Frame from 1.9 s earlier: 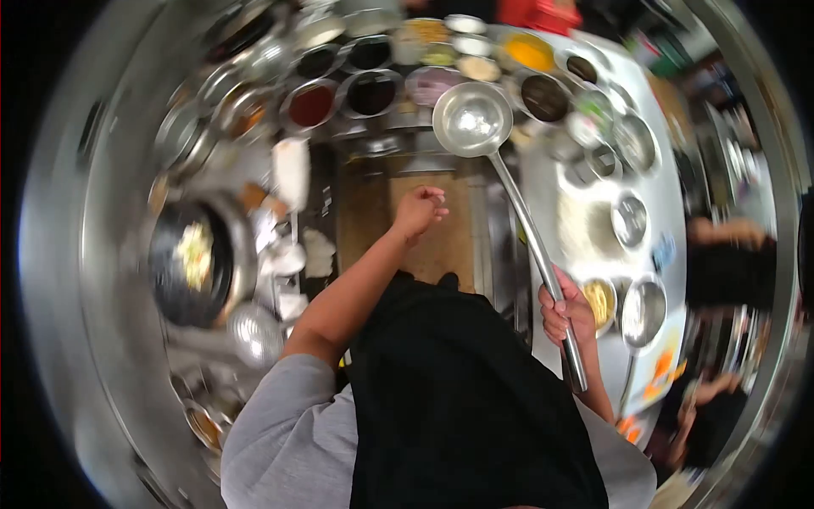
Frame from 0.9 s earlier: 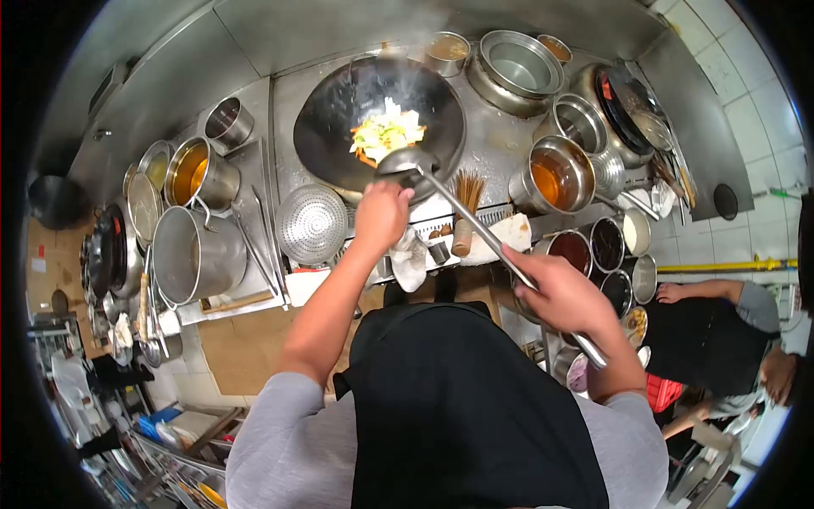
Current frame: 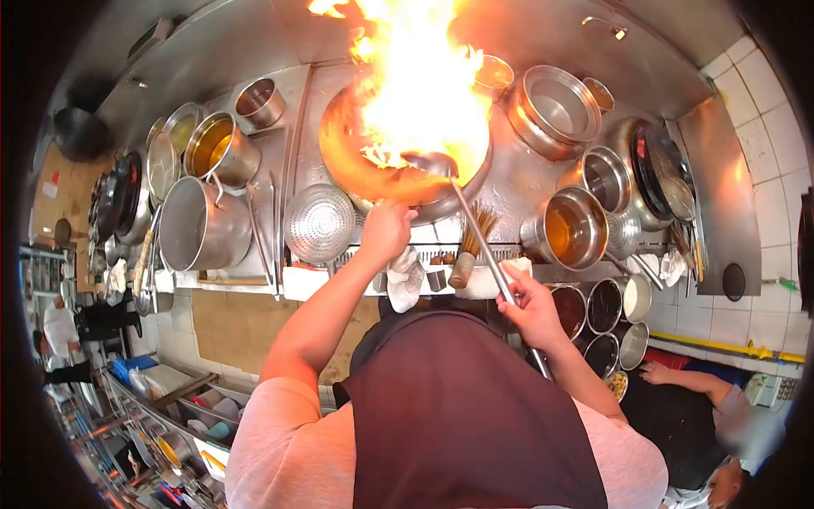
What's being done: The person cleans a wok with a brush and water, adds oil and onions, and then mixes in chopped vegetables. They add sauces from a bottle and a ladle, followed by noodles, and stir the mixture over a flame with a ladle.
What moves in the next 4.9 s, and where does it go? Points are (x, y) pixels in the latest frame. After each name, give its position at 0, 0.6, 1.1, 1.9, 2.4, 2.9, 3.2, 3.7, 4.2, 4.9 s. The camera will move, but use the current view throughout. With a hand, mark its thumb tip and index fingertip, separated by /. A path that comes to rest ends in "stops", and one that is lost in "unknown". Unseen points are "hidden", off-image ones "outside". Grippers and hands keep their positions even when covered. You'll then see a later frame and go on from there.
long steel ladle: (468, 216) (580, 135) (583, 135) (563, 124) (584, 136) (513, 139) (464, 155) (487, 156) (510, 231) (524, 308)
black wok: (404, 137) (405, 134) (406, 134) (405, 137) (408, 135) (404, 135) (401, 135) (400, 138) (402, 138) (425, 155)
left hand: (412, 212)/(406, 217) (412, 210)/(405, 212) (409, 216)/(405, 207) (410, 226)/(407, 215) (410, 226)/(405, 215) (408, 211)/(401, 212) (409, 211)/(403, 214) (408, 212)/(404, 214) (411, 218)/(409, 206) (483, 378)/(491, 374)
right hand: (501, 305)/(503, 263) (571, 147)/(581, 135) (604, 144)/(596, 142) (559, 172)/(569, 148) (597, 140)/(593, 139) (550, 169)/(537, 162) (485, 195)/(478, 173) (513, 208)/(503, 182) (490, 275)/(508, 254) (433, 451)/(451, 434)

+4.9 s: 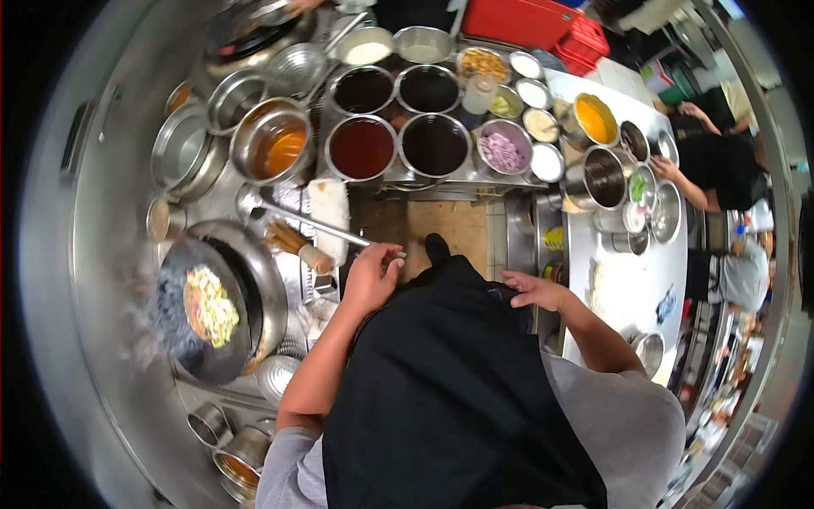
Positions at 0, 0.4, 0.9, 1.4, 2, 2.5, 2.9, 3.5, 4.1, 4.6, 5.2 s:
long steel ladle: (312, 223) (328, 213) (328, 213) (321, 216) (236, 221) (236, 212) (236, 209) (229, 189) (368, 84) (436, 93) (429, 81)
left hand: (399, 262)/(397, 250) (446, 242)/(443, 230) (389, 256)/(386, 259) (364, 232)/(368, 239) (330, 257)/(329, 266) (334, 254)/(332, 261) (335, 254)/(332, 260) (338, 254)/(336, 260) (408, 218)/(394, 203) (405, 145)/(383, 125) (399, 121)/(369, 109)
right hand: (511, 304)/(500, 273) (527, 323)/(517, 279) (537, 309)/(523, 266) (537, 304)/(523, 264) (539, 292)/(521, 255) (541, 292)/(520, 254) (538, 294)/(519, 255) (535, 294)/(516, 256) (369, 193)/(366, 143) (460, 153)/(448, 114) (459, 140)/(439, 111)

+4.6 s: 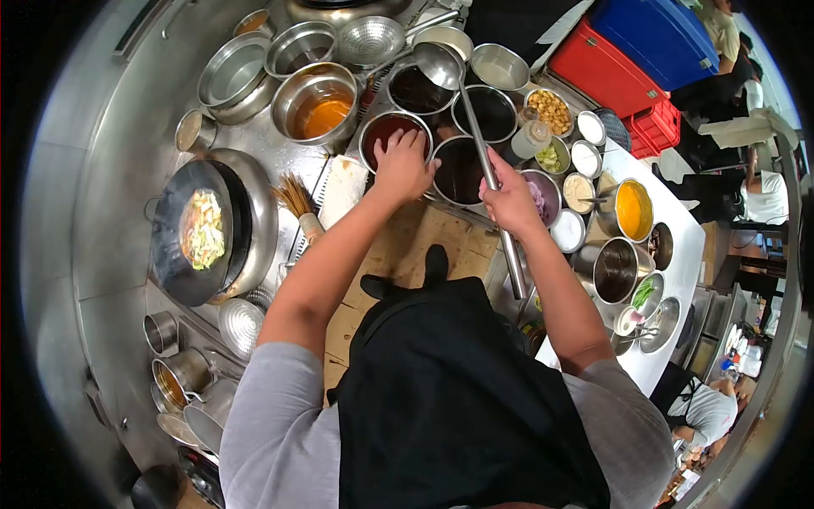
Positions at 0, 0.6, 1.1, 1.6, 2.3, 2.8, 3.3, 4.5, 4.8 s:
long steel ladle: (476, 134) (472, 129) (447, 75) (219, 213) (398, 127) (626, 160) (619, 140) (531, 158) (539, 149)
small dark sauce bottle: hidden hidden hidden hidden hidden (529, 115) (550, 49) (411, 162) (413, 167)
left hand: (436, 163)/(422, 134) (441, 136)/(418, 112) (303, 218)/(270, 198) (249, 277)/(217, 263) (370, 192)/(367, 175) (529, 124)/(533, 105) (550, 63)/(555, 35) (420, 179)/(411, 151) (424, 181)/(413, 157)
right hand: (482, 194)/(488, 150) (487, 182)/(482, 143) (504, 173)/(497, 115) (254, 236)/(228, 217) (456, 249)/(441, 186) (620, 251)/(617, 212) (626, 227)/(617, 185) (538, 227)/(539, 181) (563, 224)/(552, 183)

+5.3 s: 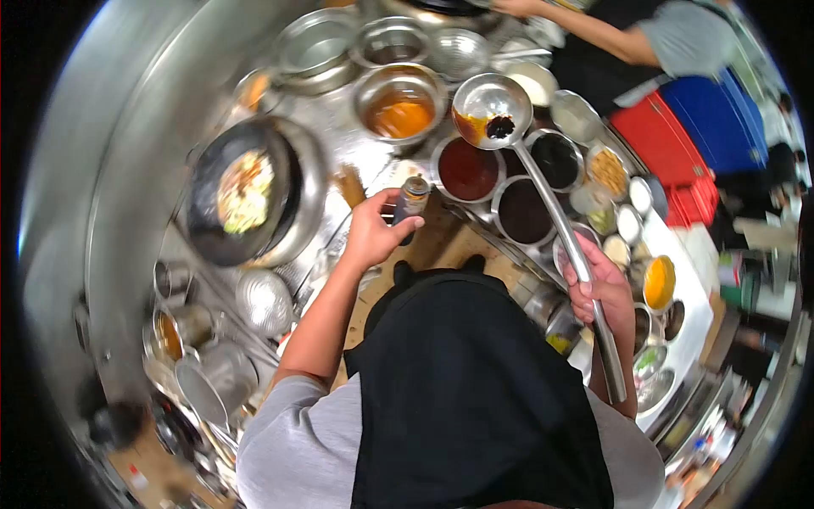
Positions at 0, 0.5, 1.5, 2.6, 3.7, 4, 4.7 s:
long steel ladle: (539, 183) (280, 193) (235, 249) (248, 204) (666, 274) (676, 279) (634, 225)
small dark sauce bottle: (410, 207) (257, 269) (246, 275) (253, 286) (616, 158) (605, 166) (600, 172)
left hand: (418, 221)/(405, 197) (265, 273)/(257, 264) (244, 265)/(250, 274) (263, 293)/(251, 279) (621, 169)/(616, 149) (603, 180)/(602, 162) (637, 241)/(633, 233)
right hand: (585, 287)/(571, 232) (333, 246)/(318, 210) (282, 291)/(276, 252) (285, 234)/(268, 206) (632, 354)/(646, 313) (644, 352)/(657, 318) (621, 272)/(617, 270)

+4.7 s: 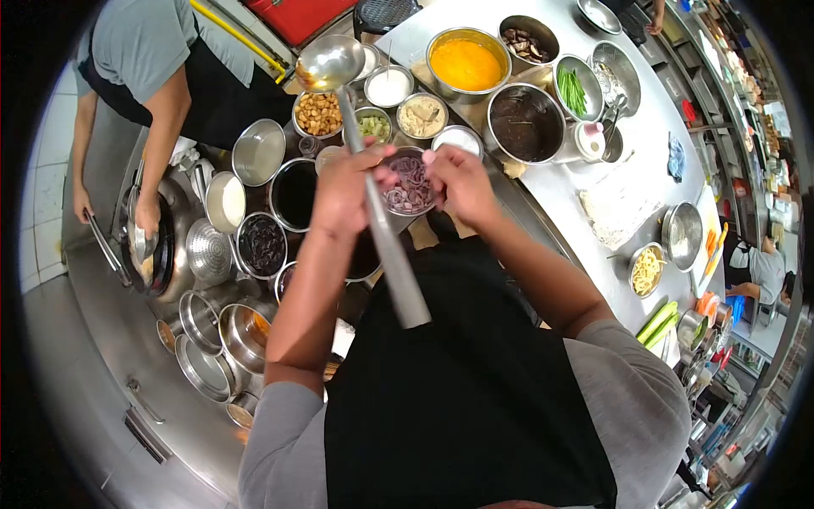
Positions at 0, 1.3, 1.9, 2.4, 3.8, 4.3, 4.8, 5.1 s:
long steel ladle: (357, 146) (302, 174) (288, 168) (280, 165) (298, 147) (310, 158) (332, 175) (341, 187)
small metal spoon: hidden (442, 117) (399, 84) (397, 91) (407, 86) (426, 115) (422, 108) (426, 118)
left hand: (377, 149)/(372, 140) (288, 212)/(306, 193) (278, 204)/(294, 185) (275, 195)/(286, 181) (294, 175)/(307, 160) (304, 194)/(318, 179) (329, 208)/(339, 187) (338, 232)/(350, 201)
right hand: (420, 173)/(416, 178) (454, 115)/(448, 114) (412, 85)/(409, 83) (414, 88)/(406, 89) (420, 79)/(414, 78) (441, 116)/(437, 115) (450, 109)/(443, 107) (435, 118)/(433, 105)

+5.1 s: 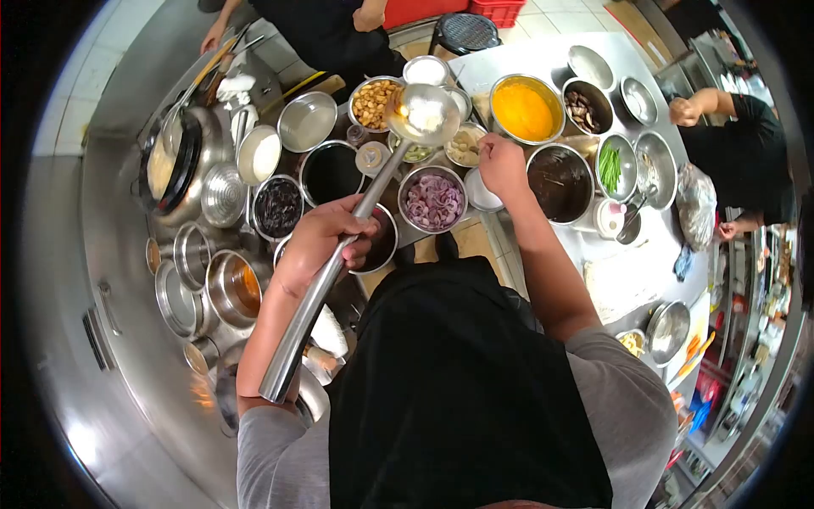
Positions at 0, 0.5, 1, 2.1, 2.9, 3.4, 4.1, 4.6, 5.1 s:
long steel ladle: (380, 183) (245, 324) (241, 431) (242, 413) (261, 432) (240, 405) (284, 426) (342, 494) (499, 505)
left hand: (364, 222)/(383, 199) (261, 347)/(263, 316) (289, 415)/(280, 424) (332, 457)/(323, 461) (333, 449)/(327, 454) (308, 424)/(293, 439) (325, 431)/(316, 437) (411, 481)/(405, 483) (513, 463)/(512, 464)
right hand: (480, 151)/(483, 139) (364, 395)/(349, 381) (286, 430)/(265, 418) (280, 395)/(261, 393) (285, 403)/(273, 403) (271, 385)/(252, 387) (310, 378)/(293, 392) (353, 463)/(351, 459) (465, 500)/(472, 490)

